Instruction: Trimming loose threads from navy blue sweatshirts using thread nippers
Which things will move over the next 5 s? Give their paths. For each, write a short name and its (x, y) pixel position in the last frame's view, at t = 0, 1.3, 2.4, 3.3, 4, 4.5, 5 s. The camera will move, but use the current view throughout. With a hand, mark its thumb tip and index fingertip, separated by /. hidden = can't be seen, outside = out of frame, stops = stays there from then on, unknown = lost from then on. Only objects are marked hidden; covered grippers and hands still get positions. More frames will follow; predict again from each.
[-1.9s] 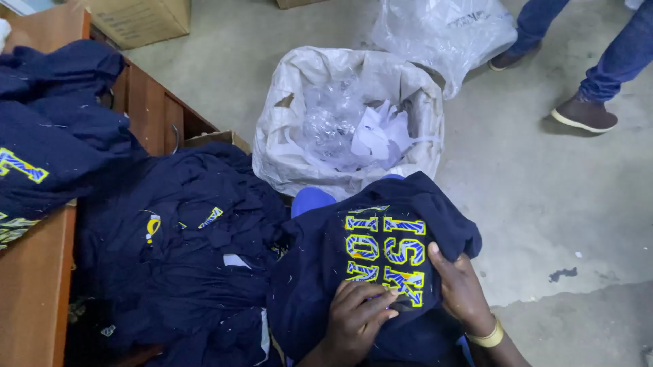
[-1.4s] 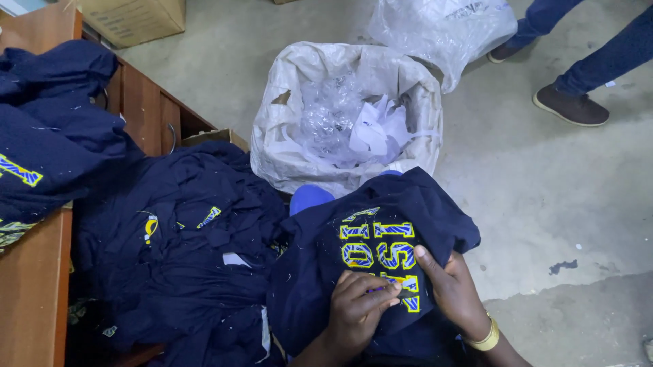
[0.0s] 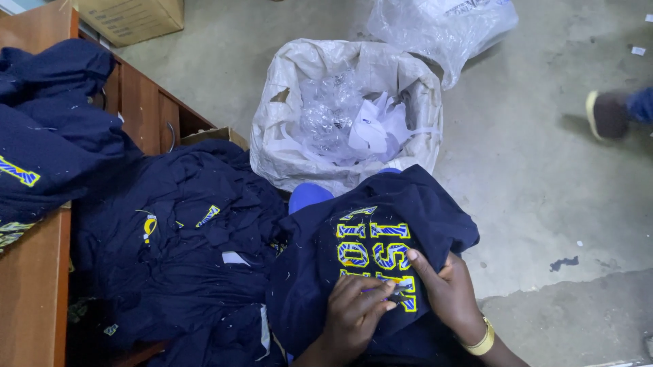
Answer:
purple thread nippers: (390, 288) (393, 287) (393, 293) (385, 310) (388, 308) stops
left hand: (394, 301)/(392, 284) (395, 295)/(394, 275) (392, 301)/(394, 285) (387, 318)/(378, 304) (387, 315)/(380, 306) (391, 313)/(386, 305) (394, 313)/(388, 305)
right hand: (409, 252)/(403, 253) (417, 258)/(406, 246) (416, 271)/(398, 255) (427, 275)/(416, 246) (427, 279)/(419, 245) (424, 284)/(421, 248) (429, 278)/(418, 251)

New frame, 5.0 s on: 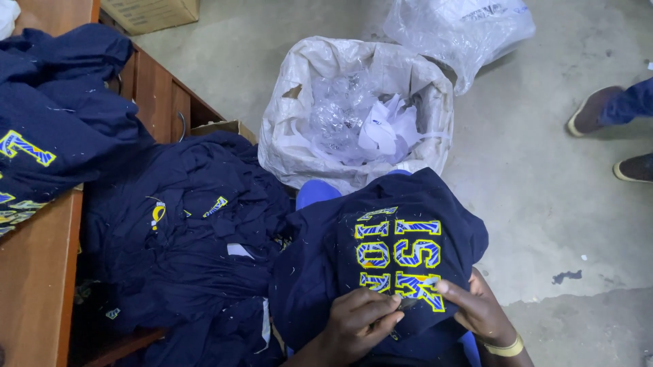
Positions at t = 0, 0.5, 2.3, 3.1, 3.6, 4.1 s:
navy sweatshirt with yellow lettering: (377, 255) (377, 254) (318, 266) stops
navy sweatshirt with yellow lettering: (184, 238) (184, 238) (184, 238) (202, 249) (183, 279) (343, 238)
purple thread nippers: (401, 303) (399, 281) (168, 239) (230, 262) (174, 324) (268, 222)
left hand: (402, 311)/(397, 303) (403, 286)/(398, 271) (187, 225)/(184, 232) (226, 270)/(229, 264) (182, 308)/(205, 305) (292, 231)/(277, 212)

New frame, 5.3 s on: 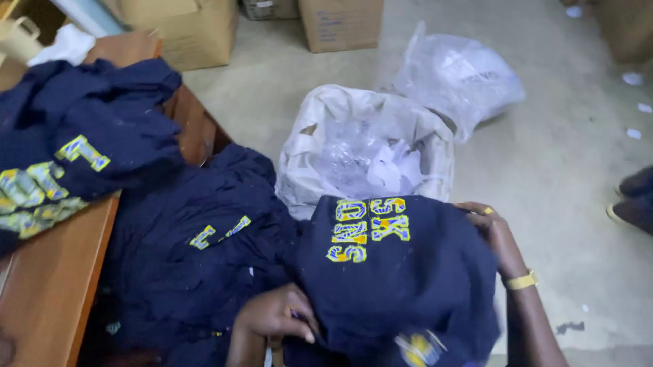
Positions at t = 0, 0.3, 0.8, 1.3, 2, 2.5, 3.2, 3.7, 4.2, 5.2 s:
purple thread nippers: (303, 319) (280, 255) (418, 358) (380, 277) (388, 264) (386, 264) (386, 263) (386, 263) (388, 264) (387, 291)
left hand: (305, 339)/(311, 331) (279, 270)/(283, 268) (406, 353)/(431, 355) (382, 283)/(380, 250) (385, 270)/(388, 257) (381, 268)/(384, 257) (387, 268)/(391, 254) (386, 270)/(393, 257) (385, 266)/(392, 261) (399, 294)/(389, 278)
right hand: (481, 237)/(459, 223) (483, 243)/(462, 231) (400, 259)/(387, 248) (415, 274)/(407, 258) (417, 264)/(410, 246) (417, 264)/(411, 247) (422, 260)/(410, 254) (417, 262)/(405, 261) (414, 263)/(403, 262) (413, 272)/(406, 265)

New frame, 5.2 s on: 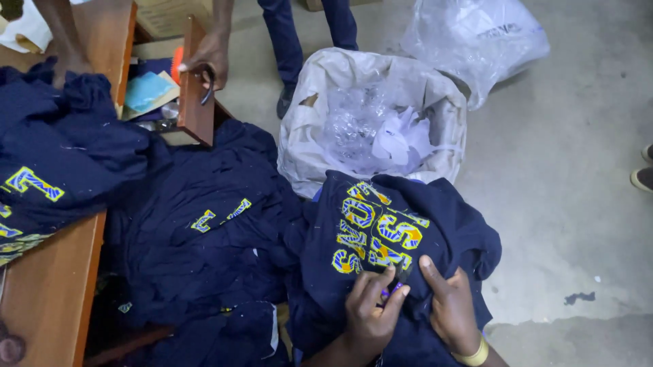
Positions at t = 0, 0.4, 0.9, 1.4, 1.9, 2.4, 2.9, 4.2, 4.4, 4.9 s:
purple thread nippers: (394, 284) (403, 281) (387, 278) (385, 262) (391, 264) (388, 261) (404, 281) (410, 257) (395, 259) (378, 255)
left hand: (407, 288)/(395, 272) (408, 285)/(403, 273) (400, 277)/(392, 261) (384, 266)/(387, 254) (391, 266)/(394, 253) (389, 263)/(393, 255) (411, 286)/(410, 268) (410, 261)/(413, 251) (407, 275)/(407, 258) (382, 260)/(376, 243)
right hand: (422, 261)/(414, 254) (426, 258)/(424, 253) (428, 255)/(415, 247) (431, 247)/(414, 233) (429, 245)/(410, 234) (429, 255)/(415, 237) (443, 256)/(429, 244) (438, 257)/(426, 245) (448, 277)/(446, 264) (453, 279)/(422, 251)

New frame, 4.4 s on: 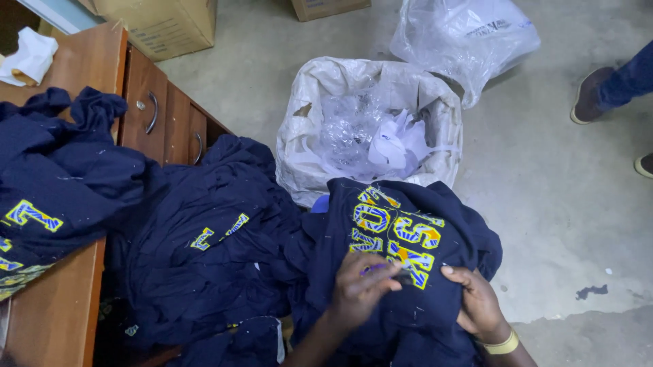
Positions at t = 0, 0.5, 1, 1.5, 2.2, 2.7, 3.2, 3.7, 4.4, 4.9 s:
purple thread nippers: (389, 269) (372, 266) (375, 263) (378, 268) (385, 271) (380, 269) (376, 270) (378, 266) (378, 266) (385, 262)
left hand: (401, 286)/(400, 268) (376, 271)/(369, 254) (383, 270)/(375, 253) (387, 274)/(377, 260) (392, 276)/(381, 265) (387, 277)/(377, 264) (380, 276)/(374, 259) (379, 268)/(380, 260) (382, 271)/(379, 253) (385, 268)/(386, 251)
right hand: (446, 285)/(444, 272) (449, 289)/(418, 260) (451, 288)/(423, 260) (455, 286)/(428, 260) (451, 291)/(421, 264) (448, 295)/(418, 266) (447, 293)/(423, 262) (450, 296)/(430, 265) (426, 304)/(424, 266) (434, 321)/(422, 285)

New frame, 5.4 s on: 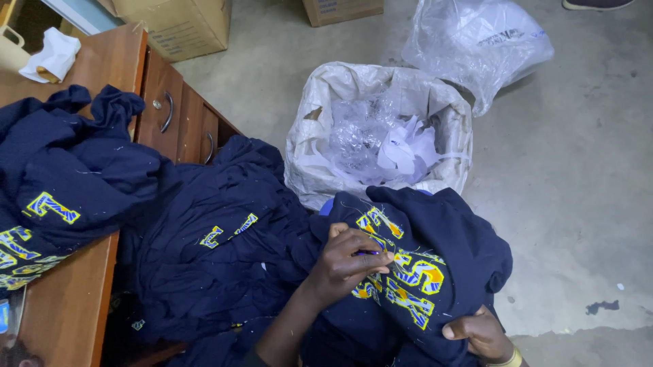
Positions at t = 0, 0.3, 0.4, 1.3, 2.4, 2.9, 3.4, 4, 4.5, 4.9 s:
purple thread nippers: (375, 253) (382, 260) (380, 263) (394, 282) (390, 279) (394, 303) (401, 299) (396, 282) (386, 278) (377, 285)
left hand: (389, 268)/(393, 258) (388, 270)/(389, 255) (389, 272)/(386, 256) (400, 288)/(392, 275) (398, 283)/(391, 269) (406, 306)/(394, 289) (412, 298)/(400, 285) (398, 292)/(399, 276) (389, 281)/(392, 272) (394, 293)/(389, 276)
right hand: (443, 325)/(430, 285) (436, 318)/(429, 279) (430, 321)/(427, 273) (416, 328)/(424, 288) (417, 330)/(421, 285) (420, 320)/(427, 278) stops

